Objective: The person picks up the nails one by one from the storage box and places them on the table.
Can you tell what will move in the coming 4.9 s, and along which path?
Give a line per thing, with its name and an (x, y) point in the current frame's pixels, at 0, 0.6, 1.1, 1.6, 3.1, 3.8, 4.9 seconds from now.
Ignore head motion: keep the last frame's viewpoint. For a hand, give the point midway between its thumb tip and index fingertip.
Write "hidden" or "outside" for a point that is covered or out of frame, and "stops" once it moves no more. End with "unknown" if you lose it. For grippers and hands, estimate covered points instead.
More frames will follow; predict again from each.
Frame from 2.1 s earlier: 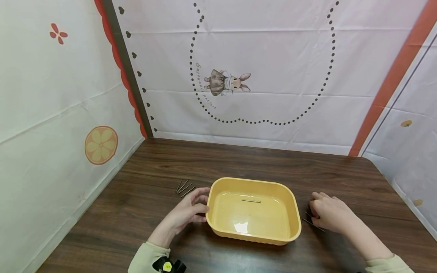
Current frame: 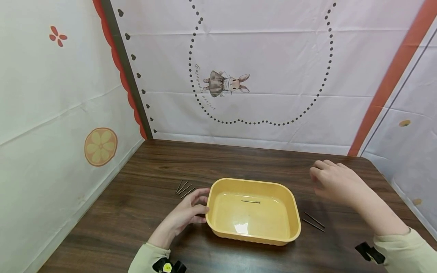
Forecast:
right hand: (315, 188) (300, 179) (284, 178) (274, 176) (247, 189) (245, 196) (246, 204)

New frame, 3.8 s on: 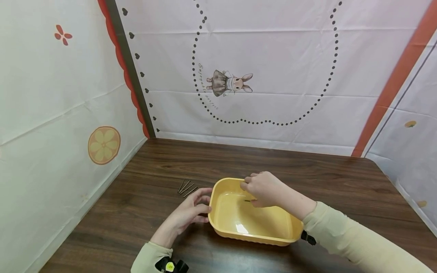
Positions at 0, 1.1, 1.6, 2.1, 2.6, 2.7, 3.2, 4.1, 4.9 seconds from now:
right hand: (248, 196) (249, 204) (248, 204) (249, 206) (249, 208) (249, 208) (248, 207) (244, 203) (249, 207)

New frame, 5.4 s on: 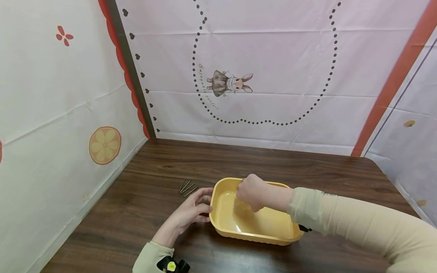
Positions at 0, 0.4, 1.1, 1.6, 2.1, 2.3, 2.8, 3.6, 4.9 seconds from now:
long dark metal nail: hidden hidden hidden hidden (286, 184) (294, 184) (302, 183) (318, 191) (318, 207)
right hand: (251, 202) (254, 195) (258, 188) (272, 182) (291, 185) (295, 186) (307, 190) (320, 196) (322, 213)

